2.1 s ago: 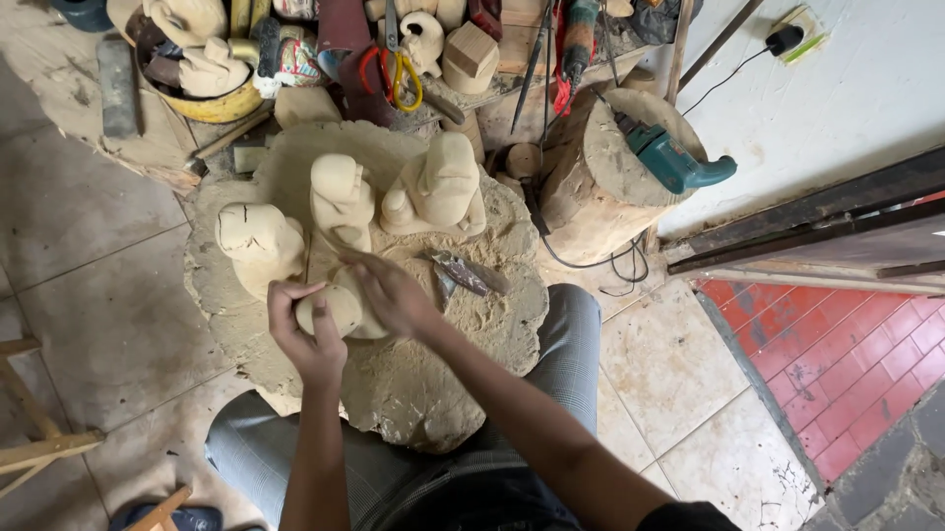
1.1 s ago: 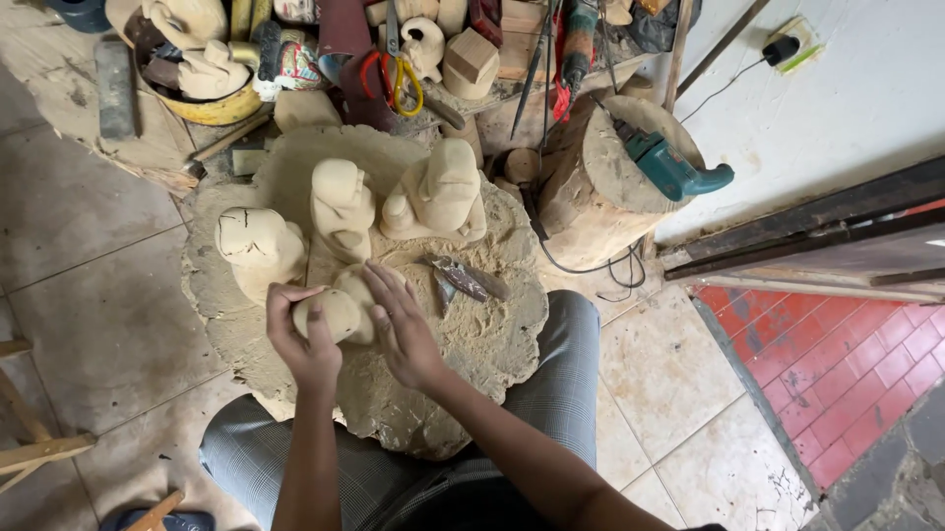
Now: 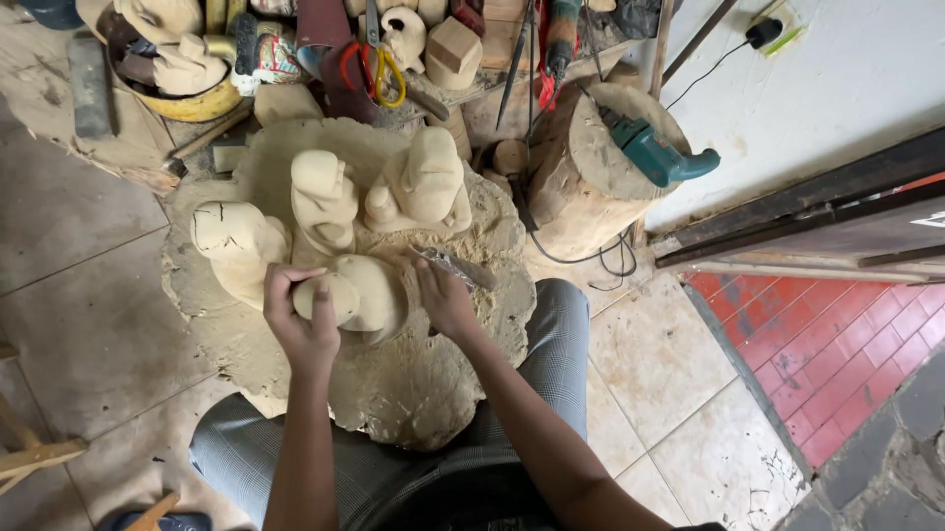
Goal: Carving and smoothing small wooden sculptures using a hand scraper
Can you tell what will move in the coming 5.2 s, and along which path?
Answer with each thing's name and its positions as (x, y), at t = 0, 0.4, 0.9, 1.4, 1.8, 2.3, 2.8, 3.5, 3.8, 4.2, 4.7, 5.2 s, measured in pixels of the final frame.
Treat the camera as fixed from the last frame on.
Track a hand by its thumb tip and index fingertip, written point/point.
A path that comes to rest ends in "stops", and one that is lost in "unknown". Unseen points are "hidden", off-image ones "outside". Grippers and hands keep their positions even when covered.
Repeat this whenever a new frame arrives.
small pale wooden figurine with blocky head: (353, 294) (356, 299) (372, 307) (375, 306) (377, 301) (362, 292) (358, 293) (374, 296) (383, 301) (398, 306) (404, 323) (397, 320)
small brown sandpaper scraper piece: (419, 257) (454, 298) (464, 306) (468, 299) (456, 283) hidden hidden (372, 261) (401, 265) (437, 283) hidden hidden
left hand: (320, 281)/(320, 279) (295, 285)/(314, 273) (344, 278)/(358, 273) (357, 246)/(388, 239) (331, 265)/(382, 259) (327, 268)/(379, 267) (330, 270)/(378, 265) (343, 287)/(378, 273) (348, 288)/(390, 277) (359, 298)/(398, 283) (409, 347)/(384, 304) (429, 337)/(386, 291)
right hand: (422, 262)/(407, 259) (455, 260)/(436, 265) (464, 288)/(461, 271) (466, 281)/(464, 277) (449, 270)/(437, 264) (360, 270)/(349, 250) (362, 285)/(347, 245) (369, 258)/(349, 263) (404, 278)/(375, 254) (457, 276)/(433, 268) (403, 325)/(409, 298) (418, 182)/(444, 101)

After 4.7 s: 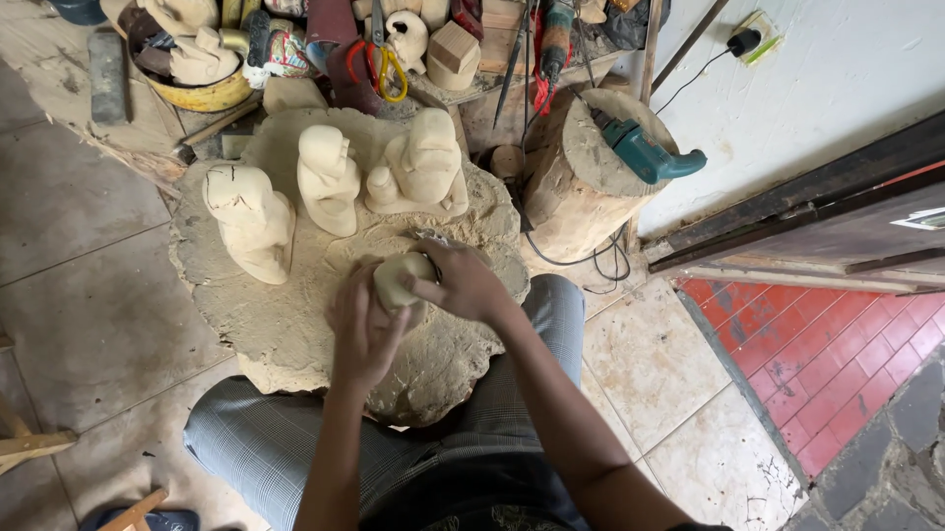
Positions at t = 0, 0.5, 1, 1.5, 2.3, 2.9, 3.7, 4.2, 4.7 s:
small pale wooden figurine with blocky head: (402, 283) (398, 281) (380, 293) (301, 259) (423, 119) (421, 151) (414, 160) stops
broad pale wooden figurine on flat base: (421, 167) (419, 168) (413, 171) (440, 213) (415, 259) (415, 250) (391, 273) (384, 264) (383, 258)
left hand: (406, 306)/(383, 268) (425, 300)/(385, 255) (401, 328)/(374, 257) (320, 279)/(231, 216) (453, 106)/(400, 55) (427, 157)/(411, 98) (399, 292)/(362, 237) (367, 258)/(340, 243) (366, 263)/(342, 241)
right hand: (401, 279)/(406, 260) (418, 158)/(444, 82) (423, 193)/(422, 121) (485, 253)/(469, 237) (455, 281)/(439, 296) (459, 268)/(436, 278) (452, 239)/(409, 218) (402, 217)/(404, 198) (411, 256)/(399, 241)

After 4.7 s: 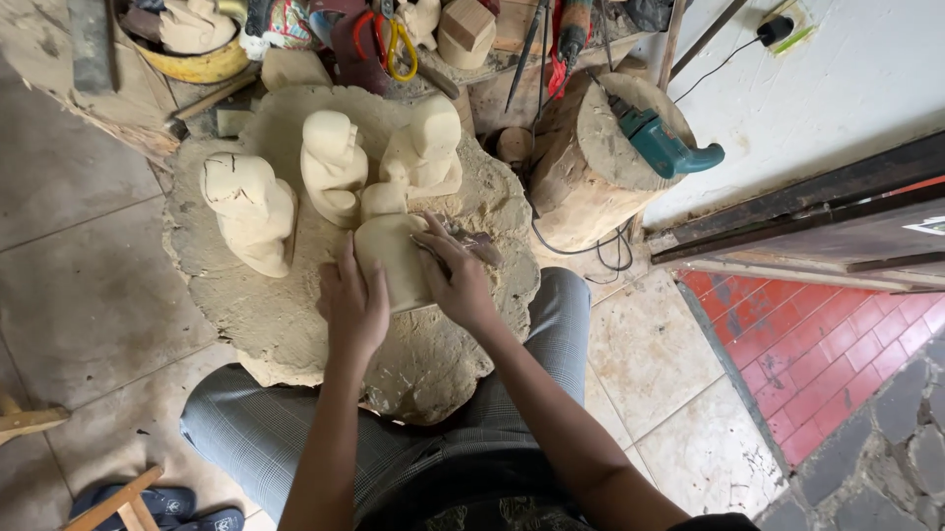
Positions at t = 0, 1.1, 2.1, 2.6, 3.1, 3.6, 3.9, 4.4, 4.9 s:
broad pale wooden figurine on flat base: (391, 254) (387, 237) (386, 234) (388, 235) (388, 236) (389, 234) (388, 235) (390, 239) (391, 246)
small brown sandpaper scraper piece: (430, 249) (405, 216) (408, 241) (403, 254) (383, 264) (376, 265) (375, 256) (395, 268) (414, 263)
left hand: (375, 263)/(350, 236) (381, 253)/(363, 218) (376, 253)/(360, 220) (377, 257)/(357, 226) (366, 257)/(360, 239) stops
right hand: (423, 257)/(411, 240) (400, 247)/(413, 203) (403, 267)/(410, 221) (399, 280)/(410, 233) (387, 283)/(381, 233) (385, 281)/(368, 237) (376, 272)/(366, 230) (396, 290)/(395, 240) (409, 284)/(421, 232)

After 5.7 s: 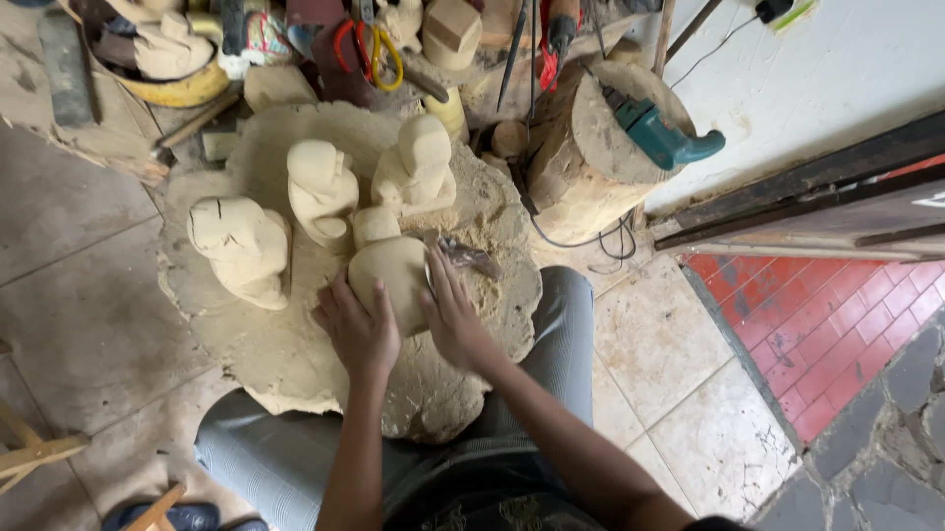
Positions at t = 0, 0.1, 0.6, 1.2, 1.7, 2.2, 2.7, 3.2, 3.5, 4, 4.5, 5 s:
small brown sandpaper scraper piece: (430, 274) (432, 288) (437, 287) (414, 242) (404, 240) (386, 246) hidden hidden hidden (392, 260) (423, 288) (434, 287)
left hand: (381, 284)/(351, 271) (386, 283)/(353, 271) (394, 287)/(353, 273) (392, 288)/(352, 270) (378, 291)/(352, 271) (360, 298)/(350, 272) (347, 299)/(352, 280) (344, 309)/(357, 297) (351, 315)/(358, 300) (352, 315)/(354, 299) (360, 318)/(357, 300) (366, 320)/(358, 299)
right hand: (421, 294)/(427, 250) (422, 302)/(429, 256) (432, 297)/(434, 259) (405, 257)/(411, 226) (390, 255)/(407, 219) (377, 266)/(393, 219) (362, 286)/(357, 235) (361, 316)/(345, 274) (353, 274)/(348, 225) (391, 286)/(388, 236) (416, 311)/(420, 257) (428, 298)/(433, 253)

